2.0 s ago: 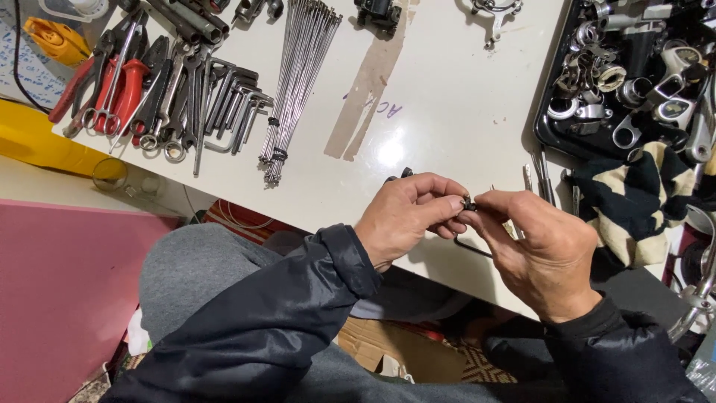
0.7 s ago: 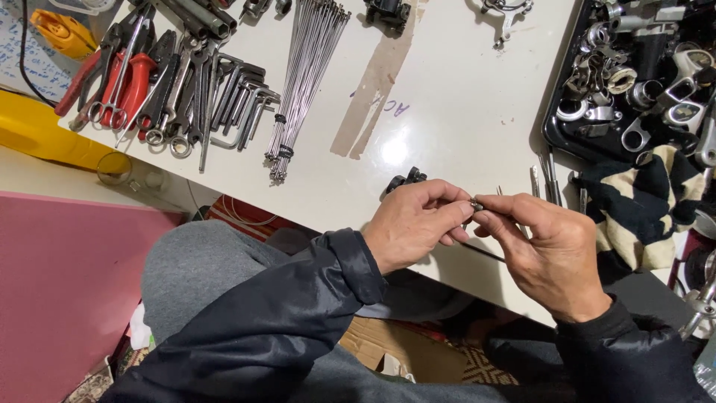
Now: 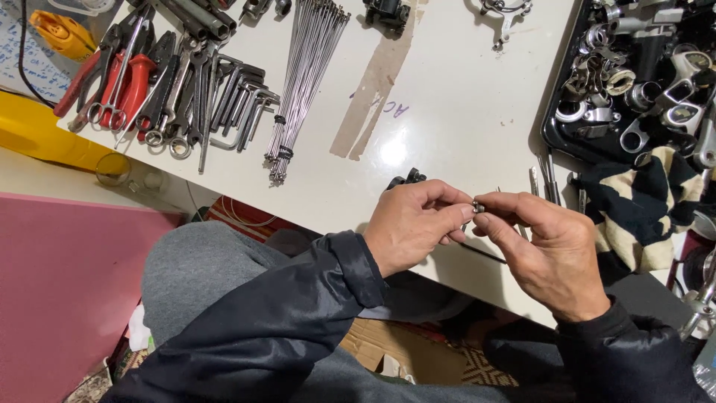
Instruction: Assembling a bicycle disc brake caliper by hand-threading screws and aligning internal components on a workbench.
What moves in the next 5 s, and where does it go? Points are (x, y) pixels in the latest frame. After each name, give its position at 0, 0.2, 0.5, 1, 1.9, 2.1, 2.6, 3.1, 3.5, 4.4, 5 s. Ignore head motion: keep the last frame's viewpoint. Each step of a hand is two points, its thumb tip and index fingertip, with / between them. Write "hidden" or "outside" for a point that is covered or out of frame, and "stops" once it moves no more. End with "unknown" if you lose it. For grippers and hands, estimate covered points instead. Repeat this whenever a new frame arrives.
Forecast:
black disc brake caliper: (408, 180) (408, 180) (408, 180) (410, 198) (416, 195) (416, 194) (435, 186) (463, 201) (457, 196) (445, 192) (445, 187)
small metal screw with washer: (478, 207) (479, 207) (471, 213) (452, 217) (458, 212) (459, 210) (468, 202) (483, 198) (476, 200) (475, 202) (470, 203)
left hand: (472, 208)/(473, 209) (470, 207)/(474, 211) (407, 173)/(414, 153) (399, 223)/(414, 156) (409, 223)/(420, 163) (412, 223)/(420, 161) (443, 217)/(426, 170) (441, 208)/(451, 180) (426, 173)/(454, 187) (427, 168)/(449, 181) (423, 163)/(447, 175)
right hand: (475, 219)/(478, 203) (480, 219)/(481, 207) (473, 222)/(472, 212) (455, 226)/(454, 214) (460, 221)/(457, 214) (462, 220)/(457, 213) (470, 215)/(467, 207) (484, 208)/(481, 199) (477, 212)/(475, 201) stops

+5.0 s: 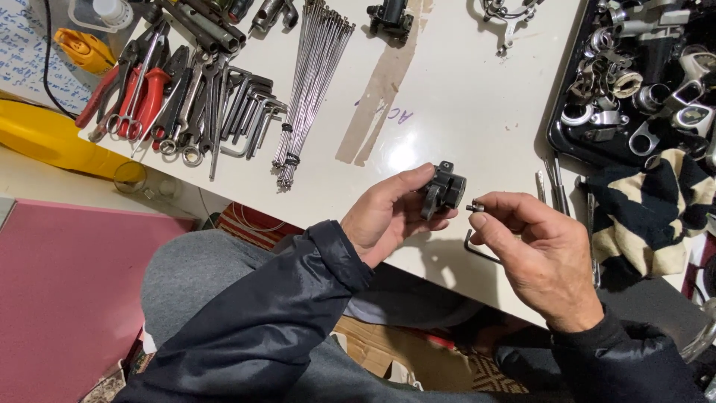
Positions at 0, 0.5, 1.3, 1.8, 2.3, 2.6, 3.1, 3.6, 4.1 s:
black disc brake caliper: (443, 190) (436, 190) (438, 195) (432, 219) (435, 228) (443, 221) (441, 207) (444, 212) (447, 215)
left hand: (427, 168)/(451, 179) (422, 169)/(448, 181) (434, 174)/(445, 179) (460, 201)/(444, 206) (465, 234)/(449, 211) (453, 252)/(452, 199) (456, 228)/(454, 176) (457, 239)/(452, 192) (457, 240)/(465, 190)
right hand: (476, 219)/(475, 206) (473, 219)/(472, 207) (475, 216)/(474, 205) (486, 210)/(485, 199) (475, 220)/(473, 210) (484, 212)/(482, 203) (489, 213)/(486, 204) (487, 225)/(483, 220) (486, 230)/(483, 226)

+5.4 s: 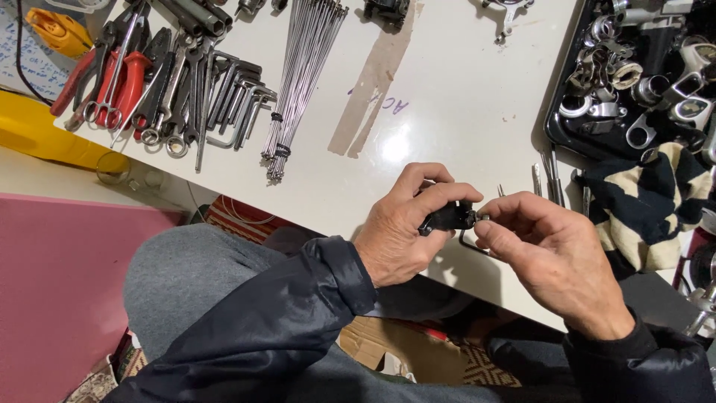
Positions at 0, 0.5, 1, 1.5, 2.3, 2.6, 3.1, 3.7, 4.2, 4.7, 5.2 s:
left hand: (443, 231)/(474, 199) (441, 229)/(470, 198) (445, 229)/(471, 198) (439, 230)/(471, 199) (452, 233)/(468, 210) stops
right hand: (479, 227)/(477, 224) (476, 223)/(476, 224) (477, 229)/(477, 217) (474, 228)/(473, 208) (475, 223)/(482, 210) (488, 219)/(483, 211) (492, 203)/(488, 250) (486, 228)/(485, 219) (484, 229)/(485, 225) (481, 215)/(479, 253) (483, 221)/(480, 238)

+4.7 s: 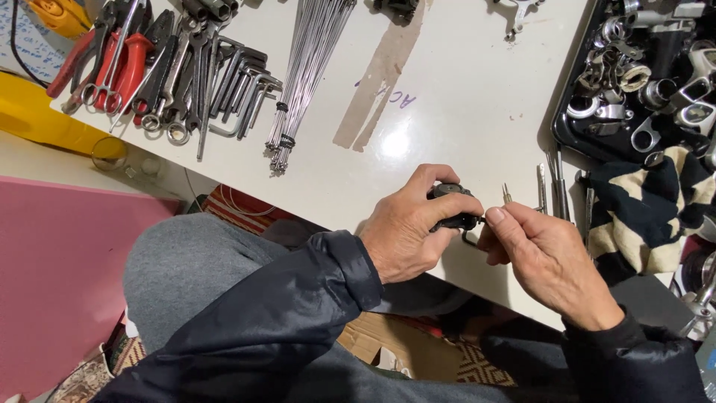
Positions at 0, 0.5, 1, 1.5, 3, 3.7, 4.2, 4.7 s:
right hand: (490, 212)/(485, 251) (491, 218)/(487, 235) (494, 212)/(485, 243) (490, 210)/(480, 245) (483, 229)/(483, 233) (488, 237)/(489, 225) (485, 228)/(492, 238) (483, 230)/(485, 241)

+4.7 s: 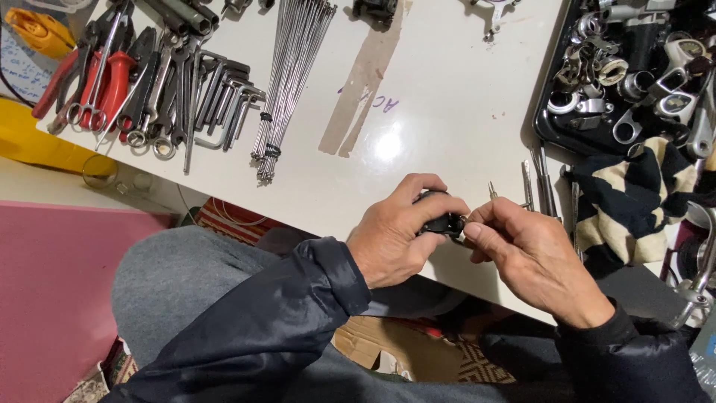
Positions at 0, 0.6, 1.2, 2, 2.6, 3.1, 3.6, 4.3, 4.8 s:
black disc brake caliper: (440, 215) (447, 211) (440, 224) (444, 236) (438, 218) (445, 226) (442, 232) (448, 247) (448, 245)
thin black hex key: (462, 243) (486, 234) (511, 225) (505, 230) (499, 234) stops
silver hex key: hidden (536, 215) hidden hidden hidden (513, 215) (523, 229) (514, 220) (506, 221)
left hand: (439, 238)/(462, 212) (459, 236)/(470, 191) (440, 216)/(453, 199) (458, 231)/(467, 220) (457, 207)/(458, 201) (467, 222)/(469, 210) (457, 224)/(466, 215) (460, 233)/(476, 231) (470, 242)/(472, 233)
right hand: (468, 229)/(471, 240) (460, 260)/(470, 244) (518, 215)/(498, 193) (531, 208)/(516, 190) (504, 216)/(510, 214) (516, 221)/(520, 218) (516, 219)/(495, 200) (507, 224)/(493, 214) (507, 225)/(500, 218)

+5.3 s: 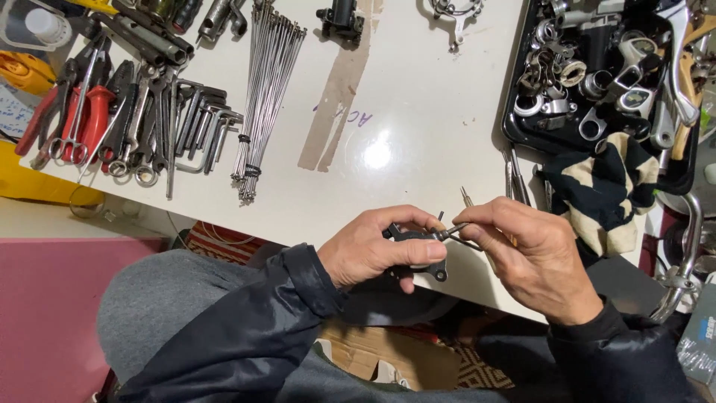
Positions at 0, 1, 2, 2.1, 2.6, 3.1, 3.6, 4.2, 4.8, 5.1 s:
black disc brake caliper: (416, 249) (420, 253) (418, 231) (417, 230) (419, 226) (421, 227) (431, 221) (428, 221) (436, 205) (432, 204)
left hand: (442, 251)/(446, 235) (451, 258)/(447, 260) (424, 198)/(426, 214) (426, 200)/(425, 215) (424, 188)/(438, 204) (448, 220)/(435, 194) (443, 265)/(427, 186) (433, 260)/(432, 195) (432, 241)/(413, 198) (428, 232)/(405, 210)
right hand: (465, 229)/(459, 228) (454, 234)/(446, 227) (490, 205)/(500, 215) (489, 200)/(492, 205) (461, 213)/(441, 205) (448, 241)/(436, 209) (461, 229)/(441, 209) (456, 245)/(442, 202) (466, 229)/(459, 195) (459, 230)/(454, 199)

